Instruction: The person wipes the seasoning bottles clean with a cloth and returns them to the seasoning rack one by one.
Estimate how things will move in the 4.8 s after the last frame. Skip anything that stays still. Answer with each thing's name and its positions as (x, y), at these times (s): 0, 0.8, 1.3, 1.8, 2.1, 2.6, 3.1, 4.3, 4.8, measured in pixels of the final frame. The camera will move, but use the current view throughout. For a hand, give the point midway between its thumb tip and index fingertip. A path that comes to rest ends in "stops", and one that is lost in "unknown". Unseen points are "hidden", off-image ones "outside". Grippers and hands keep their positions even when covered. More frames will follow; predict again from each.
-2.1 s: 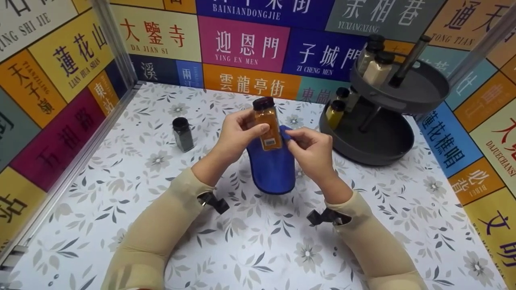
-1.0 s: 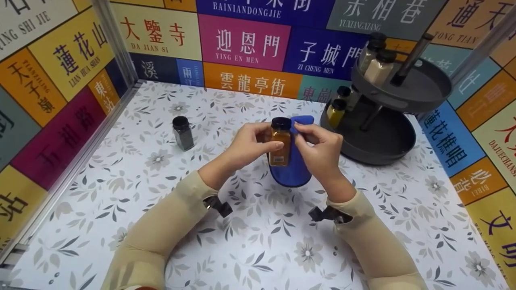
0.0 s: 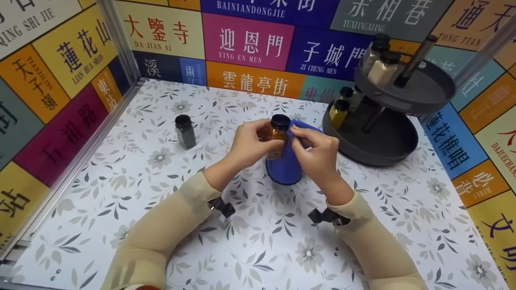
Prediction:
orange spice bottle with black cap: (277, 137) (271, 124) (269, 121) (284, 138) (285, 140) (274, 128) (265, 115) (283, 137) (268, 118)
blue cloth with black trim: (285, 159) (276, 159) (274, 160) (291, 164) (293, 160) (283, 159) (275, 163) (295, 156) (275, 161)
left hand: (286, 132) (279, 115) (277, 112) (294, 130) (295, 132) (284, 120) (272, 106) (293, 129) (274, 110)
right hand: (297, 129) (290, 133) (289, 134) (303, 125) (304, 124) (293, 132) (289, 135) (302, 126) (297, 128)

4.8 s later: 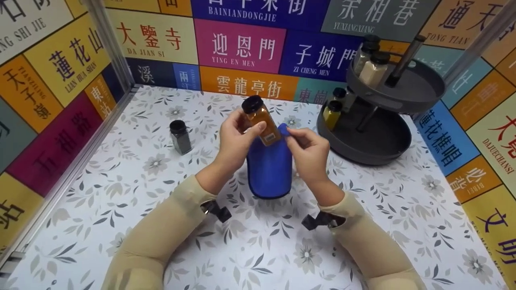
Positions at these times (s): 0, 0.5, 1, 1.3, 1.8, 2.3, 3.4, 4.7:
orange spice bottle with black cap: (261, 121) (265, 128) (268, 131) (264, 127) (268, 130) (262, 126) (256, 123) (281, 130)
blue cloth with black trim: (270, 164) (276, 172) (290, 163) (281, 166) (284, 163) (281, 162) (278, 168) (289, 175)
left hand: (268, 113) (269, 125) (270, 129) (268, 125) (271, 128) (265, 124) (260, 117) (288, 125)
right hand: (291, 130) (292, 130) (303, 123) (296, 129) (300, 125) (296, 127) (291, 132) (341, 138)

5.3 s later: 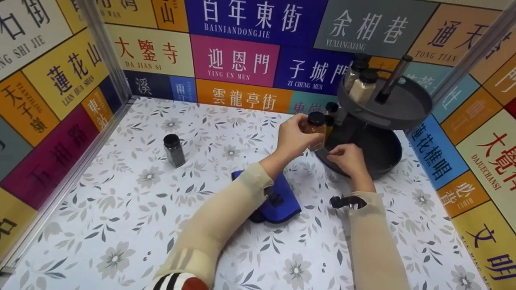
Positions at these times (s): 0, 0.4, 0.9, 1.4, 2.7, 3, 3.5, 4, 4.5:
orange spice bottle with black cap: (316, 131) (324, 126) (328, 128) (331, 130) (331, 137) stops
dark green herb bottle with black cap: (174, 151) (174, 151) (174, 151) (174, 151) (174, 151) (174, 151) (174, 151) (175, 149) (199, 137)
blue cloth with black trim: (276, 201) (276, 201) (276, 201) (276, 201) (276, 201) (276, 201) (276, 201) (264, 196) (260, 187)
left hand: (322, 125) (331, 120) (334, 123) (337, 125) (295, 143) (256, 136) (189, 128) (179, 147) (204, 133)
right hand: (334, 152) (335, 153) (335, 153) (335, 153) (334, 153) (336, 152) (304, 153) (284, 172) (286, 154)

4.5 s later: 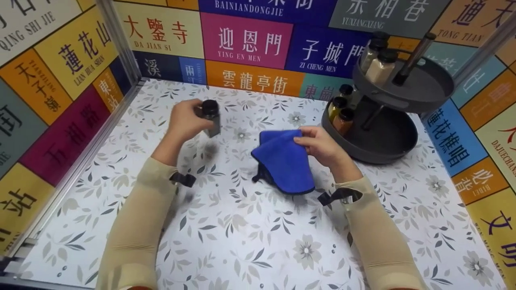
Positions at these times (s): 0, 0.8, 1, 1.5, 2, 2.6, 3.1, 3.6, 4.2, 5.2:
dark green herb bottle with black cap: (211, 118) (284, 110) (289, 118) (289, 120) (297, 132) (289, 123) (295, 129) (289, 121) (294, 124) (296, 128)
blue cloth with black trim: (285, 161) (305, 130) (306, 134) (306, 132) (316, 145) (307, 137) (306, 145) (315, 146) (314, 147) (311, 150)
left hand: (215, 115) (289, 106) (296, 111) (296, 118) (300, 127) (295, 119) (299, 124) (298, 117) (299, 120) (302, 124)
right hand: (298, 136) (323, 111) (321, 111) (315, 116) (316, 116) (308, 122) (316, 116) (314, 122) (319, 117) (321, 116)

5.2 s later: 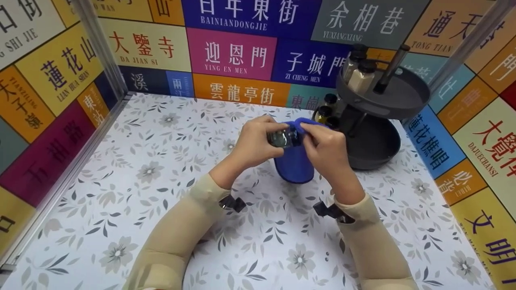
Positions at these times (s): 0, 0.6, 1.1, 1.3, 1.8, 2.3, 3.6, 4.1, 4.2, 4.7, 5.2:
dark green herb bottle with black cap: (283, 137) (278, 129) (284, 137) (285, 138) (284, 129) (281, 130) (279, 129) (269, 117) (268, 116) (276, 124) (280, 134)
blue cloth with black trim: (294, 157) (290, 156) (297, 158) (297, 159) (294, 148) (284, 156) (281, 157) (271, 155) (271, 155) (281, 159) (292, 155)
left hand: (289, 133) (287, 125) (291, 133) (291, 133) (294, 126) (290, 120) (288, 118) (276, 105) (275, 104) (285, 113) (292, 124)
right hand: (307, 125) (306, 128) (305, 128) (310, 124) (312, 119) (302, 125) (298, 126) (291, 133) (291, 135) (296, 131) (303, 125)

